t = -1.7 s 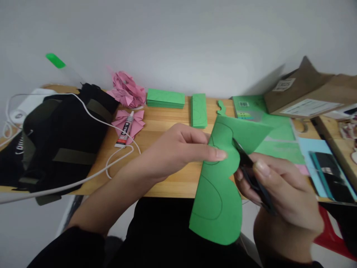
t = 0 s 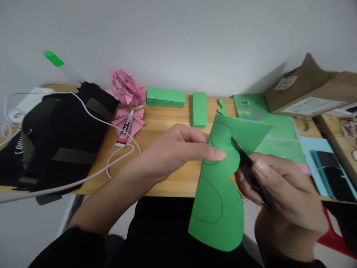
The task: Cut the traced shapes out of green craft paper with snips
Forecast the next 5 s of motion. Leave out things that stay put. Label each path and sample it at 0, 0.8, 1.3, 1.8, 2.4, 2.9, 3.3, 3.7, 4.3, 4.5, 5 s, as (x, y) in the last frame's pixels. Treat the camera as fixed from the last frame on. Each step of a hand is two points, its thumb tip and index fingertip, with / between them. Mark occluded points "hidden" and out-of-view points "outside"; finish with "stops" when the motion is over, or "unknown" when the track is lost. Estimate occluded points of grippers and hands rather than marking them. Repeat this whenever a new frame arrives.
folded green paper with traced curves: (219, 183) (219, 182) (218, 185) (214, 187) (213, 185) (212, 183) (214, 180) (214, 181) (212, 187) (212, 187) (218, 183)
black snips with blue handles: (250, 173) (250, 172) (254, 172) (254, 173) (251, 170) (250, 169) (248, 168) (246, 167) (248, 170) (250, 169) (249, 167)
left hand: (231, 160)/(192, 160) (233, 156)/(192, 158) (232, 158)/(191, 155) (229, 161)/(190, 158) (224, 159)/(192, 159) (223, 158)/(192, 157) (227, 156)/(193, 157) (225, 157)/(190, 153) (226, 160)/(193, 160) (225, 161)/(191, 160) (231, 155)/(193, 158)
right hand: (253, 160)/(253, 197) (251, 157)/(254, 194) (256, 162)/(265, 198) (258, 164)/(271, 199) (250, 160)/(261, 195) (248, 157)/(257, 193) (249, 155)/(250, 189) (245, 156)/(249, 188) (248, 157)/(256, 190) (250, 158)/(254, 190) (247, 152)/(259, 187)

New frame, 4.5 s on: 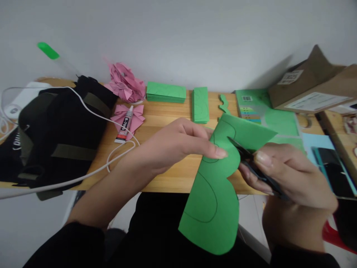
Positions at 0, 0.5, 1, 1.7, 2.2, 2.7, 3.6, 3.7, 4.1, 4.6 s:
folded green paper with traced curves: (215, 183) (222, 179) (218, 182) (221, 182) (227, 189) (232, 190) (226, 191) (229, 190) (236, 192) (243, 192)
left hand: (229, 156)/(194, 155) (235, 151)/(196, 154) (232, 156)/(190, 152) (231, 149)/(222, 159) (239, 155)/(229, 155) (237, 151)/(236, 157) (237, 152)/(230, 158) (238, 151)/(232, 154) (248, 151)/(235, 155) (257, 152)/(228, 158)
right hand: (255, 154)/(258, 186) (252, 148)/(263, 183) (256, 151)/(260, 185) (253, 149)/(258, 186) (261, 152)/(262, 189) (255, 149)/(248, 182) (251, 152)/(249, 187) (248, 149)/(246, 183) (248, 147)/(243, 181) (252, 149)/(242, 183)

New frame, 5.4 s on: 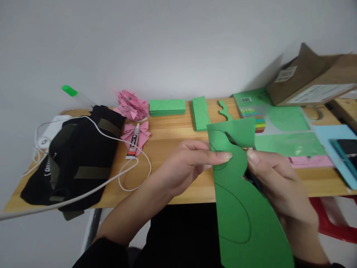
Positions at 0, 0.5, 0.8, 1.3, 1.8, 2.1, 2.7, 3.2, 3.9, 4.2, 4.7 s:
folded green paper with traced curves: (239, 194) (236, 195) (235, 196) (234, 197) (227, 199) (227, 201) (231, 200) (224, 204) (223, 206) (222, 206) (218, 209)
black snips with blue handles: (249, 173) (247, 175) (247, 177) (246, 178) (243, 176) (246, 176) (250, 176) (255, 178) (252, 175) stops
left hand: (238, 157)/(208, 164) (237, 157)/(221, 163) (236, 158)/(221, 164) (235, 159)/(226, 164) (232, 161)/(222, 164) (243, 169)/(228, 170) (243, 167)/(232, 171) (239, 173)/(210, 178) (239, 177)/(199, 175) (240, 178)/(205, 179) (242, 185)/(193, 175)
right hand: (244, 152)/(249, 189) (241, 154)/(242, 189) (241, 155)/(242, 190) (237, 156)/(242, 192) (239, 158)/(242, 190) (242, 160)/(248, 195) (246, 157)/(254, 192) (254, 158)/(259, 196) (253, 159)/(264, 200) (250, 158)/(261, 197) (250, 160)/(264, 200)

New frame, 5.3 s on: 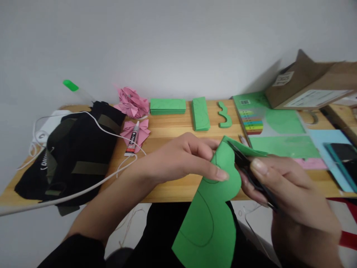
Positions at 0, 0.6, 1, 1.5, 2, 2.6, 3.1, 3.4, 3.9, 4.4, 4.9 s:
folded green paper with traced curves: (213, 204) (209, 206) (206, 201) (216, 170) (229, 163) (220, 167) (218, 163) (216, 162) (216, 168) (216, 173) (214, 185)
black snips with blue handles: (249, 172) (250, 174) (250, 172) (255, 160) (256, 144) (254, 159) (246, 154) (243, 152) (235, 159) (248, 167) (251, 172)
left hand: (235, 182)/(188, 174) (232, 186)/(192, 176) (229, 183)/(211, 187) (230, 154)/(218, 155) (232, 146)/(233, 150) (220, 140)/(230, 148) (218, 139)/(229, 144) (215, 136)/(223, 138) (220, 135)/(227, 141) (218, 137)/(226, 140) (229, 153)/(241, 160)
right hand: (248, 158)/(265, 201) (249, 164)/(260, 204) (249, 162)/(252, 197) (254, 148)/(248, 174) (244, 142)/(234, 148) (225, 156)/(231, 166) (242, 150)/(226, 152) (247, 145)/(223, 150) (238, 151)/(228, 171) (252, 161)/(234, 171) (248, 159)/(239, 182)

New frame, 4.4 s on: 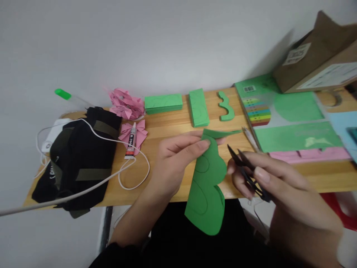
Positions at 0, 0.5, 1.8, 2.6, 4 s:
folded green paper with traced curves: (208, 183) (207, 196) (206, 195) (204, 196) (194, 206)
black snips with blue handles: (247, 172) (249, 180) (239, 172) (236, 172) (240, 181)
left hand: (211, 141)/(219, 144) (224, 158)/(237, 168) (224, 157)/(224, 172) (223, 157)/(223, 174) (222, 168)/(214, 192)
right hand: (251, 167)/(232, 175) (245, 166)/(236, 190) (234, 157)/(247, 193) (232, 157)/(249, 195) (230, 169)/(266, 209)

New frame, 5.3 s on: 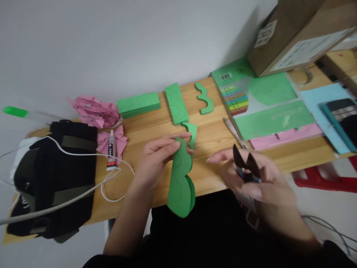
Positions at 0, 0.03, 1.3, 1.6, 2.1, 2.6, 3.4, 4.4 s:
folded green paper with traced curves: (181, 177) (179, 182) (182, 191) (182, 176) (181, 177) (181, 180) (164, 167) (154, 144)
black snips with blue handles: (249, 173) (246, 172) (215, 168) (203, 174) (199, 175) (196, 174) (211, 147) (191, 164)
left hand: (183, 143)/(187, 151) (183, 145)/(188, 154) (185, 158)/(196, 167) (172, 146)/(181, 151) (176, 148)/(183, 153) (180, 144)/(184, 160) (147, 130)/(151, 143) (98, 99)/(141, 132)
right hand: (244, 189)/(214, 160) (237, 184)/(210, 161) (206, 160)/(197, 164) (190, 173)/(191, 174) (185, 176)/(191, 183) (183, 175)/(191, 182) (208, 149)/(210, 139) (171, 152)/(157, 134)

